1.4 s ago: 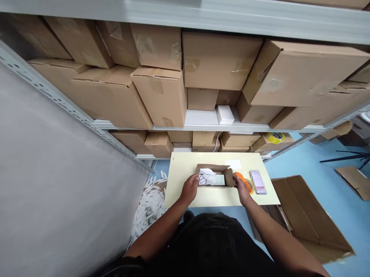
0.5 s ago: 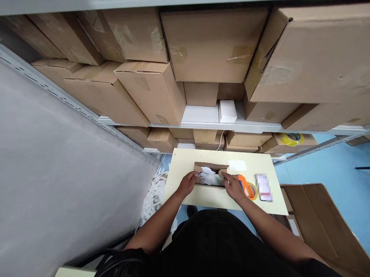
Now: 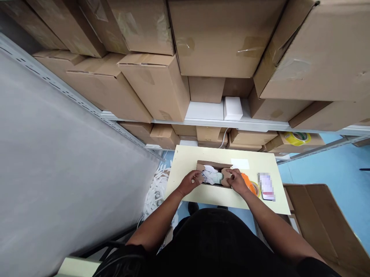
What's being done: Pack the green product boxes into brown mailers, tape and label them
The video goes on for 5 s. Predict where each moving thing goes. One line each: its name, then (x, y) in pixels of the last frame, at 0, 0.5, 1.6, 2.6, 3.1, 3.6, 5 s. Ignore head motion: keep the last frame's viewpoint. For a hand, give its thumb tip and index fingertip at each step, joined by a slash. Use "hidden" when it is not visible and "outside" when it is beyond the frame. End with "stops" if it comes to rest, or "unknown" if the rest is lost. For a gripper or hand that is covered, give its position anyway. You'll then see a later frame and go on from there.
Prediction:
orange and blue tape dispenser: (250, 185) (250, 185) (246, 184) (215, 172) (212, 172) (212, 173) (218, 174)
left hand: (201, 181)/(201, 173) (203, 172)/(201, 165) (207, 178)/(210, 171) (204, 174)/(206, 174) (202, 164)/(202, 167) (201, 169)/(200, 167) (207, 184)/(204, 163)
right hand: (228, 178)/(225, 171) (229, 180)/(229, 173) (243, 190)/(246, 189) (215, 167)/(224, 176) (211, 167)/(221, 176) (210, 167)/(219, 175) (216, 168)/(227, 174)

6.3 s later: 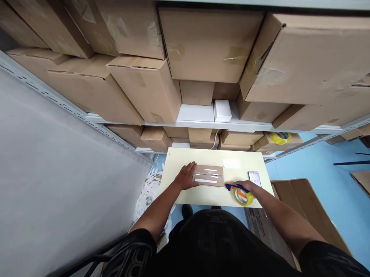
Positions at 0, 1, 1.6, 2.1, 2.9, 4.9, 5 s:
orange and blue tape dispenser: hidden (239, 182) (239, 182) (236, 181) (239, 202) hidden hidden
left hand: (200, 185)/(198, 164) (196, 185)/(191, 173) (195, 173)/(194, 176) (198, 191)/(200, 187) (238, 187)/(234, 189) (188, 185)/(207, 179) (188, 187)/(206, 178)

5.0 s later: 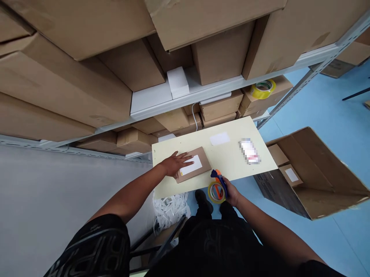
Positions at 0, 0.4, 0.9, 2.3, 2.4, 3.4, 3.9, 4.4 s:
small brown cardboard mailer box: (193, 165) (187, 169) (188, 162) (186, 152) (187, 153) (192, 157) stops
orange and blue tape dispenser: hidden (219, 175) (213, 162) (213, 155) (213, 157) (213, 168) (213, 156) (215, 189)
left hand: (177, 178)/(193, 164) (179, 193)/(186, 166) (194, 184)/(185, 160) (195, 167)/(190, 149) unknown

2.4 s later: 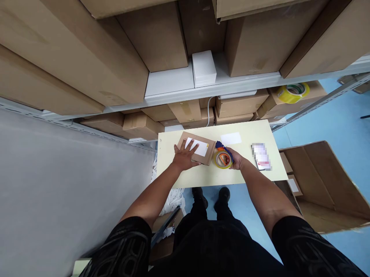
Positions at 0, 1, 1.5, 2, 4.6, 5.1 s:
orange and blue tape dispenser: (223, 156) (221, 168) (222, 155) (221, 190) (219, 195) (219, 185)
right hand: (225, 148)/(221, 154) (225, 161)/(216, 165) (224, 148)/(221, 154) (224, 179)/(217, 186) (221, 181)/(217, 188) (218, 171)/(218, 179)

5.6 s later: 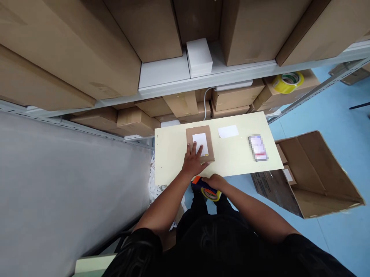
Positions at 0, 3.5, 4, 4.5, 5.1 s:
small brown cardboard mailer box: (200, 145) (193, 154) stops
orange and blue tape dispenser: (207, 189) (228, 162) (230, 160) (232, 155) (234, 154)
left hand: (209, 163)/(201, 146) (170, 158)/(172, 159) (198, 148)/(200, 149) (221, 137)/(223, 136) (222, 135)/(222, 136)

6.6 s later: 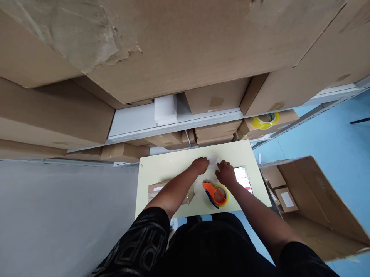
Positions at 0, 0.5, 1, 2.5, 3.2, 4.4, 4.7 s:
white label sheet: (212, 163) (212, 159) (201, 160) (199, 164) (182, 166) (141, 218) (145, 228)
left hand: (204, 168)/(207, 166) (208, 159)/(205, 161) (198, 164)/(197, 162) (192, 163)/(191, 168) (174, 163)/(173, 167) (90, 275)/(109, 253) outside
right hand: (218, 170)/(217, 164) (213, 172)/(206, 163) (212, 171)/(210, 165) (203, 170)/(206, 157) (206, 167)/(209, 155) (123, 250)/(144, 231) (130, 266)/(147, 243)

